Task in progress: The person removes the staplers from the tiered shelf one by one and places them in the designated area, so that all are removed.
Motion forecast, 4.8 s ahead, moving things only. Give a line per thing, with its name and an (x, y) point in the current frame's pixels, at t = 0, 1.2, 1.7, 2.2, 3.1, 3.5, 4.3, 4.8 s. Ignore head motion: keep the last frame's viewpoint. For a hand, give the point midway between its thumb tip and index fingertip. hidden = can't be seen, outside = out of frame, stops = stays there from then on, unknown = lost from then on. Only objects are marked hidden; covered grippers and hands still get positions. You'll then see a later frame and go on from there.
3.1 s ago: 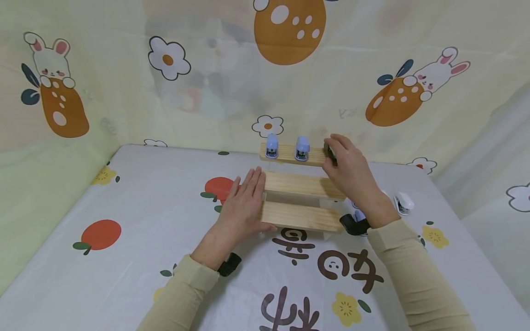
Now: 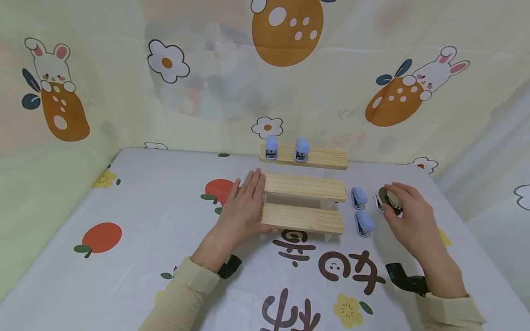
green and cream mini stapler: (391, 200) (389, 220) (388, 221) (388, 221) (389, 226) stops
right hand: (389, 196) (385, 217) (385, 221) (383, 221) (368, 181) (346, 166) (306, 149) (298, 151)

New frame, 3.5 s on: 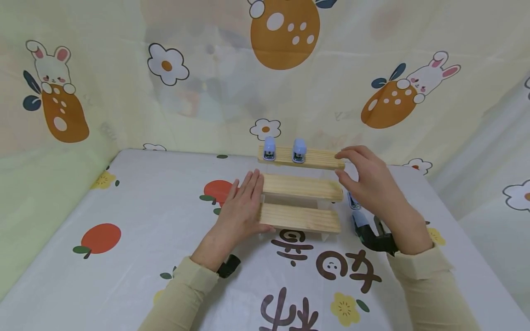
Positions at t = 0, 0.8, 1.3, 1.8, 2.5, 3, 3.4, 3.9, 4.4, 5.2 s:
blue mini stapler: (299, 151) (299, 151) (297, 152) (298, 152) (307, 153) (326, 155) (339, 163) (352, 175) (367, 186) (390, 192)
right hand: (343, 167) (303, 151) (296, 152) (299, 152) (306, 152) (325, 154) (337, 161) (349, 173) (362, 184) (384, 188)

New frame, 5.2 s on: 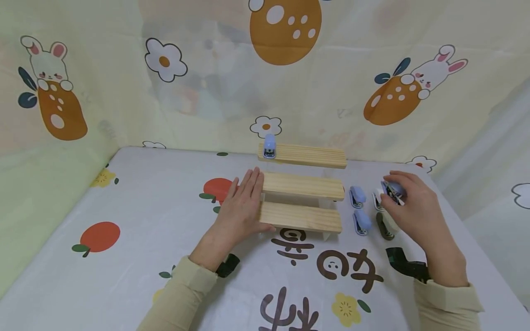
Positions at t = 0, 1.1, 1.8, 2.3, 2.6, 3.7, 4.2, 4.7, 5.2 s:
blue mini stapler: (393, 190) (413, 213) (411, 222) stops
right hand: (387, 186) (410, 213) (408, 222) (408, 222) (409, 222) (407, 200) (374, 182) (334, 162) (307, 152)

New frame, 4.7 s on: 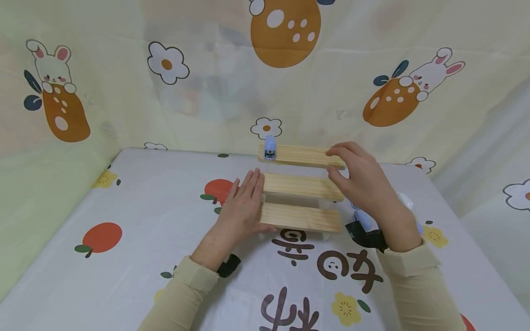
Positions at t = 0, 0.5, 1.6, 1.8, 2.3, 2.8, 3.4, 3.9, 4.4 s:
blue mini stapler: (270, 148) (270, 148) (269, 145) (269, 145) (269, 146) (278, 147) (296, 149) (309, 154) (325, 166)
right hand: (334, 162) (307, 153) (265, 147) (269, 149) (272, 148) (280, 146) (297, 149) (309, 155) (324, 167)

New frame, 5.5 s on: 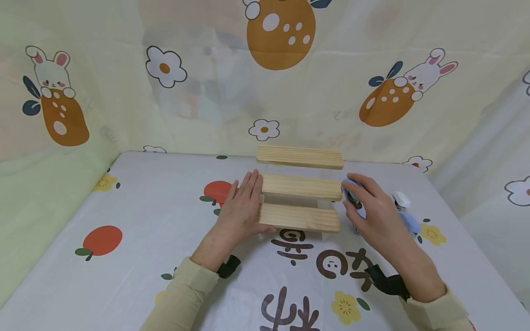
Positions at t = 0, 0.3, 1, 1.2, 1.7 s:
blue mini stapler: (351, 194) (359, 203) (373, 224) (372, 230) (370, 243)
right hand: (349, 194) (356, 203) (367, 221) (367, 227) (365, 240)

